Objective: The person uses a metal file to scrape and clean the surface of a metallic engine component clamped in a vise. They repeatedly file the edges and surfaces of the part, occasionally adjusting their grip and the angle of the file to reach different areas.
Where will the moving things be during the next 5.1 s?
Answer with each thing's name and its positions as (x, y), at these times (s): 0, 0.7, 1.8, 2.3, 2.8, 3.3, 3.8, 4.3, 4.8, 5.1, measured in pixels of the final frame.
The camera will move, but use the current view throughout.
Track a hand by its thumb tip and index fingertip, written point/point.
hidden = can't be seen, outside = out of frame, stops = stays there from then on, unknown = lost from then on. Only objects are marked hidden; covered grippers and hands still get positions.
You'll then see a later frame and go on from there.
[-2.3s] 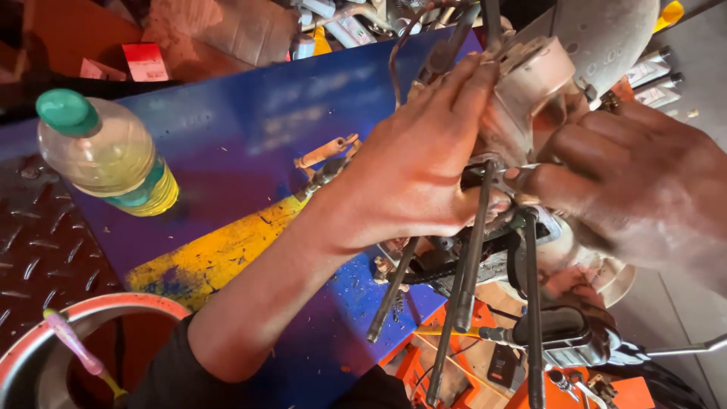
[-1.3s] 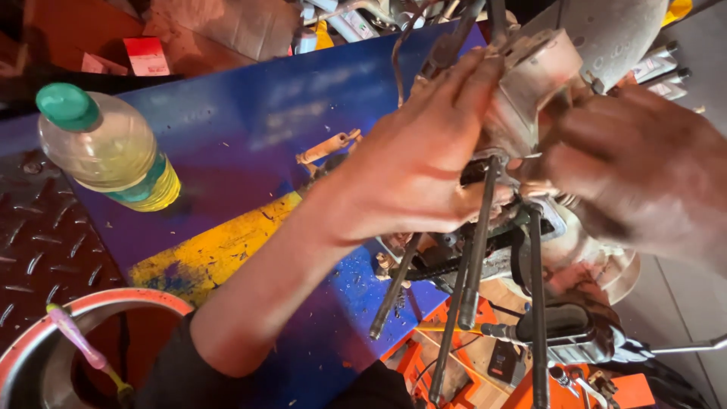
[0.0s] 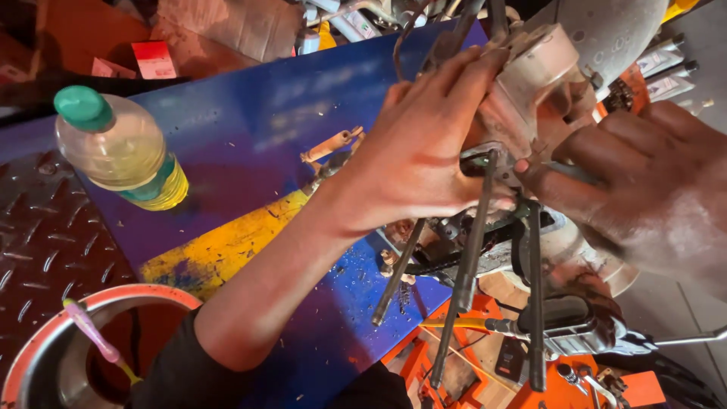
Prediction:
flat metal scraping blade: (541, 174) (540, 176) (539, 172) (543, 166) (544, 170) (542, 170) (543, 167) (525, 178) (522, 176) (519, 168)
left hand: (507, 205)/(498, 45) (508, 192)/(496, 53) (510, 199)/(497, 53) (504, 187)/(495, 52) (513, 190)/(495, 51) (494, 173)/(492, 54) (481, 172)/(494, 52) (496, 195)/(492, 51) (503, 193)/(498, 52) (487, 181)/(494, 51)
right hand: (557, 245)/(530, 172) (586, 220)/(524, 174) (567, 197)/(530, 180) (566, 203)/(516, 172) (578, 210)/(517, 173) (582, 229)/(525, 177) (557, 255)/(527, 180) (558, 211)/(531, 181) (573, 226)/(531, 175) (577, 222)/(535, 174)

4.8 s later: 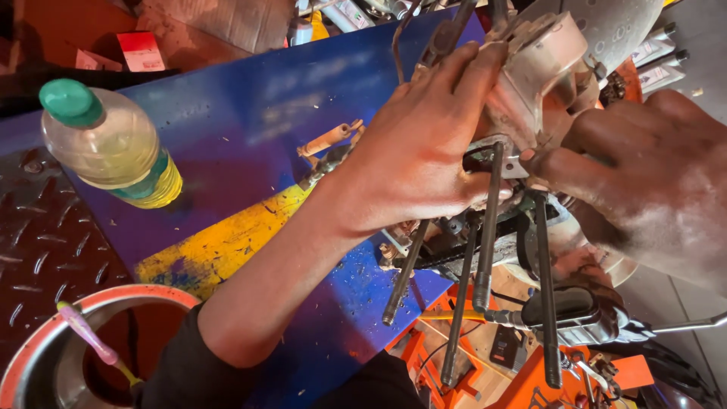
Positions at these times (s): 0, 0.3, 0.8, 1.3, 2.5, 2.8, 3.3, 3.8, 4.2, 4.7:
left hand: (505, 183)/(500, 38) (488, 171)/(496, 38) (491, 173)/(499, 42) (498, 174)/(497, 43) (502, 188)/(496, 40) (501, 191)/(494, 41) (491, 189)/(495, 42) (493, 185)/(495, 42) (497, 185)/(495, 45) (504, 192)/(493, 44)
right hand: (573, 215)/(532, 164) (577, 211)/(536, 164) (586, 211)/(529, 160) (562, 195)/(532, 162) (579, 200)/(550, 160) (560, 192)/(548, 162) (564, 195)/(546, 160) (571, 203)/(558, 179) (568, 208)/(547, 171) (577, 177)/(565, 152)

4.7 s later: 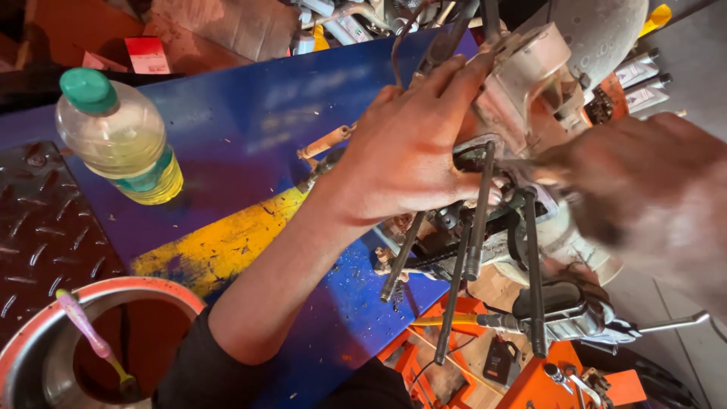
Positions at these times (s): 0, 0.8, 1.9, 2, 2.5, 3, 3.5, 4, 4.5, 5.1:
flat metal scraping blade: (527, 170) (528, 152) (532, 153) (535, 160) (528, 154) (522, 148) (560, 145) (523, 157) stops
left hand: (497, 190)/(487, 51) (482, 187)/(491, 49) (489, 190)/(494, 54) (488, 189)/(493, 54) (483, 191)/(489, 54) (485, 188)/(488, 56) (463, 151)/(494, 60) (485, 190)/(493, 52) (499, 179)/(502, 48) (498, 186)/(499, 46)
right hand: (566, 177)/(554, 153) (541, 171)/(524, 131) (540, 163)/(530, 137) (542, 173)/(533, 144) (538, 167)/(530, 138) (530, 164)/(520, 135) (577, 155)/(567, 115) (556, 213)/(522, 155) (563, 184)/(519, 156) (583, 194)/(523, 162)

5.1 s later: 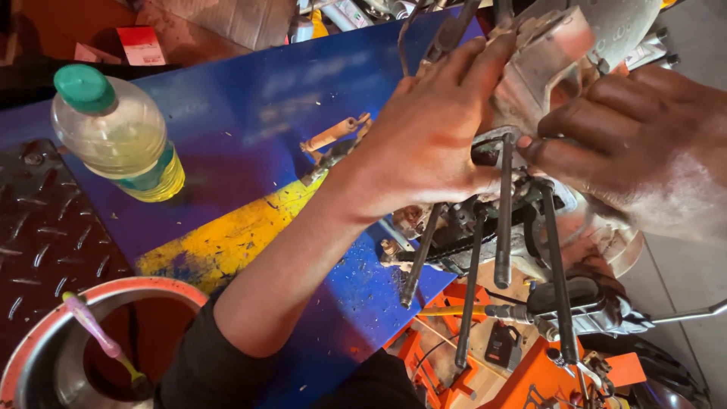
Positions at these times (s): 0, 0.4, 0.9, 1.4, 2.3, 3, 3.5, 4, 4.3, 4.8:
flat metal scraping blade: (534, 148) (536, 141) (519, 148) (525, 148) (518, 149) (513, 294) (511, 368) (696, 215) (565, 182) (553, 168)
left hand: (504, 175)/(507, 30) (500, 165)/(508, 31) (506, 163)/(509, 33) (499, 159)/(511, 31) (491, 158)/(504, 30) (508, 161)/(527, 64) (504, 169)/(524, 89) (518, 184)/(514, 65) (516, 193)/(507, 61) (505, 179)/(505, 56)
right hand: (590, 182)/(529, 151) (568, 172)/(532, 147) (543, 167)/(539, 144) (552, 167)/(544, 144) (539, 166)/(542, 149) unknown

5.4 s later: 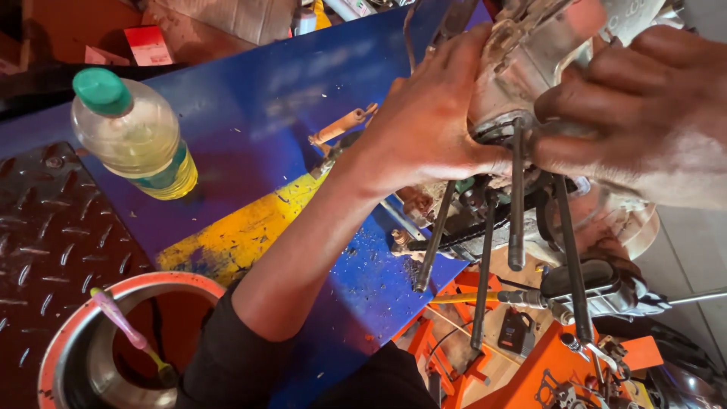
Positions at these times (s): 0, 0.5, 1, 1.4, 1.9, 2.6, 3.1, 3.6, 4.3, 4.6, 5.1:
flat metal scraping blade: (543, 132) (532, 132) (545, 124) (547, 126) (547, 132) (564, 135) (648, 363) (392, 334) (501, 121) (495, 119) (487, 114)
left hand: (518, 159)/(488, 21) (527, 155)/(487, 23) (526, 152)/(480, 19) (521, 155)/(483, 22) (525, 154)/(495, 14) (521, 174)/(509, 22) outside/(433, 382) (369, 336)/(371, 323) (479, 122)/(487, 109) (475, 114)/(485, 107) (476, 114)/(474, 100)
right hand: (601, 155)/(543, 146) (559, 160)/(541, 127) (539, 148)/(547, 116) (539, 146)/(553, 121) (543, 143)/(553, 119) (558, 161)/(569, 134) (610, 361)/(634, 332) outside/(449, 368) (524, 133)/(518, 109) (523, 114)/(524, 101) (563, 130)/(527, 118)

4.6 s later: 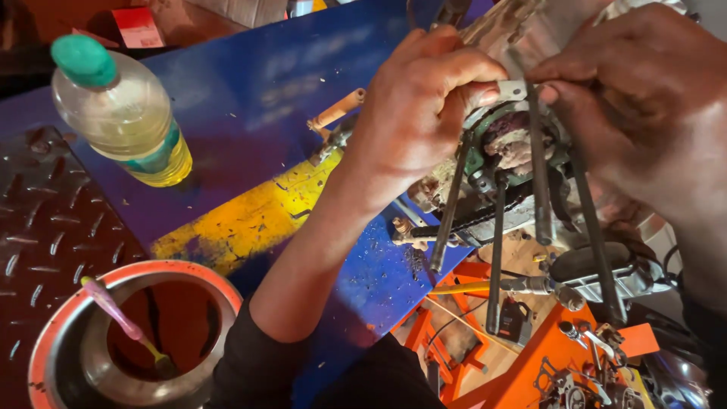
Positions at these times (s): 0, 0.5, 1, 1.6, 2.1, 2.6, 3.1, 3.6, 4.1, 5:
flat metal scraping blade: (509, 91) (501, 86) (500, 94) (499, 98) (501, 97) (509, 90) (510, 91) (493, 116) (509, 93) (502, 106)
left hand: (487, 87)/(498, 79) (490, 85)/(490, 68) (461, 98)/(490, 78) (461, 105)/(483, 88) (483, 95)/(481, 89) (493, 86)/(498, 67) (483, 86)/(488, 79) (470, 120)/(476, 110) (472, 92)/(496, 74) (474, 102)/(483, 85)
right hand: (540, 85)/(543, 70) (579, 104)/(544, 89) (589, 97)/(533, 81) (580, 95)/(532, 88) (590, 86)/(540, 62) (593, 99)/(540, 88) (596, 99)/(535, 83) (582, 102)/(524, 97) (596, 103)/(539, 84) (596, 111)/(539, 96)

